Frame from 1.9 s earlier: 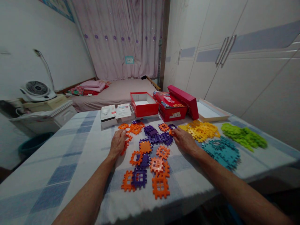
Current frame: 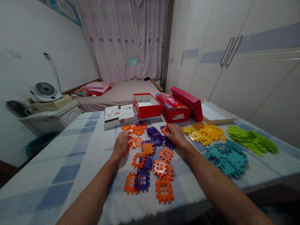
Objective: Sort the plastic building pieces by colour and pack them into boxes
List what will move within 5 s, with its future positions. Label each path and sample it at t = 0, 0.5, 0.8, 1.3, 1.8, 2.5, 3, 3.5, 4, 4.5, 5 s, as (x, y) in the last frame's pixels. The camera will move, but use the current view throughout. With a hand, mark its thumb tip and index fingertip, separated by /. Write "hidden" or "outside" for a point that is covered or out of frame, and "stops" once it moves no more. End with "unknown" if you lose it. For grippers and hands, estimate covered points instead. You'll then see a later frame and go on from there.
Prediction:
orange building piece: (165, 129) (158, 124) (141, 128) (135, 132) hidden hidden hidden hidden hidden hidden hidden
purple building piece: (139, 123) (139, 123) (139, 123) (139, 123) (137, 124) (155, 124) stops
purple open frame piece: (176, 130) (176, 130) (176, 130) (176, 130) (176, 130) (174, 129) (173, 129) (173, 130) (166, 134) (170, 139) (170, 139)
solid orange square piece: (148, 149) (148, 149) (148, 149) (148, 149) (148, 149) (148, 149) (148, 149) (147, 149) (140, 141) (133, 138) hidden
right hand: (165, 133)/(166, 126) (156, 128)/(157, 123) (143, 128)/(142, 124) (144, 129)/(141, 124) (140, 127)/(135, 125) (162, 123)/(161, 122) (174, 130)/(173, 125) (170, 128)/(172, 120) (164, 135)/(161, 131) (169, 158)/(164, 152) (167, 159)/(162, 151)

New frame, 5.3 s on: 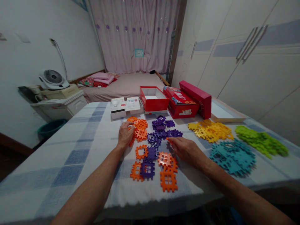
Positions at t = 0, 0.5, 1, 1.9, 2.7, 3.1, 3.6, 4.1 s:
orange window piece: (171, 141) (169, 145) (156, 133) hidden hidden hidden hidden hidden
bunch of orange window pieces: (168, 170) (168, 170) (168, 170) (168, 170) (168, 170) (169, 168) (170, 172) (174, 164)
left hand: (132, 127)/(135, 125) (134, 127)/(136, 125) (131, 123)/(135, 124) (128, 121)/(133, 123) stops
right hand: (173, 145)/(168, 140) (171, 149)/(168, 141) (156, 138)/(155, 127) (143, 154)/(139, 145) (164, 170)/(159, 144) (166, 179)/(162, 153) (170, 182)/(163, 161) (172, 160)/(168, 150)

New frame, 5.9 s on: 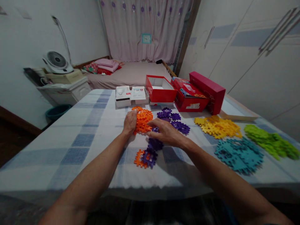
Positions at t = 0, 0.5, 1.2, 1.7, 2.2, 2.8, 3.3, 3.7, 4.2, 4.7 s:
solid purple square piece: (155, 144) (154, 144) (168, 128) (170, 128) stops
purple window piece: (149, 157) (149, 157) (149, 157) (158, 147) hidden hidden hidden hidden hidden hidden
orange window piece: (141, 159) (141, 159) (141, 159) (141, 159) (142, 159) (149, 117) hidden hidden hidden hidden
left hand: (135, 110)/(140, 113) (135, 111)/(140, 114) (135, 111)/(140, 114) (136, 111)/(140, 115) (136, 111)/(140, 115) (136, 112)/(140, 115) (135, 112)/(138, 114) (141, 112)/(140, 113) (195, 132)/(192, 132) (194, 144)/(194, 145)
right hand: (148, 134)/(147, 127) (158, 144)/(152, 139) (166, 133)/(163, 128) (161, 153)/(154, 141) (144, 167)/(142, 154) (143, 127)/(146, 115) (186, 154)/(183, 153) (183, 154)/(179, 151) (213, 159)/(208, 155) (272, 137)/(286, 135)

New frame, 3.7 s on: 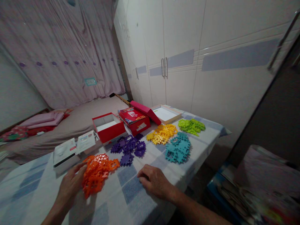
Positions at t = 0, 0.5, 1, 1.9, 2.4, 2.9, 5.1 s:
left hand: (87, 165)/(89, 165) (142, 153)/(144, 152) (148, 162)/(151, 162) (148, 162)/(151, 162) unknown
right hand: (142, 180)/(138, 180) (156, 171)/(151, 170) (191, 123)/(196, 118) (166, 120)/(166, 121) (172, 120)/(172, 121) (172, 120)/(173, 121) (174, 105)/(174, 106)

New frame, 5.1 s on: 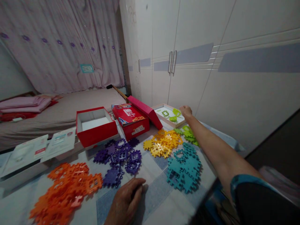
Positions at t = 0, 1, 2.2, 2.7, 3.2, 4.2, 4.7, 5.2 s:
second handful of lime green pieces: (187, 132) (186, 129) (189, 129) (177, 112) (173, 118) stops
third handful of lime green pieces: hidden hidden hidden (187, 128) (186, 128) (174, 118) stops
last handful of lime green pieces: (193, 137) (193, 137) (193, 137) (193, 137) (193, 137) (193, 137) (193, 138) (196, 127)
right hand: (180, 108)/(179, 108) (185, 127)/(182, 126) (189, 132)/(191, 123) (178, 109)/(185, 104) (183, 129)/(187, 125) unknown

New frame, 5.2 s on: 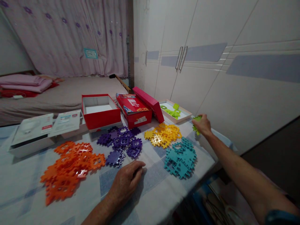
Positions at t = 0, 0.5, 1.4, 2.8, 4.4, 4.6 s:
magenta box lid: (149, 103) (149, 103) (149, 103) (149, 102) hidden (176, 107)
last handful of lime green pieces: (197, 124) (176, 110) (176, 110) (176, 110) hidden hidden
right hand: (193, 120)/(199, 116) (179, 112)/(180, 109) (163, 120)/(159, 117) (156, 117)/(158, 111) unknown

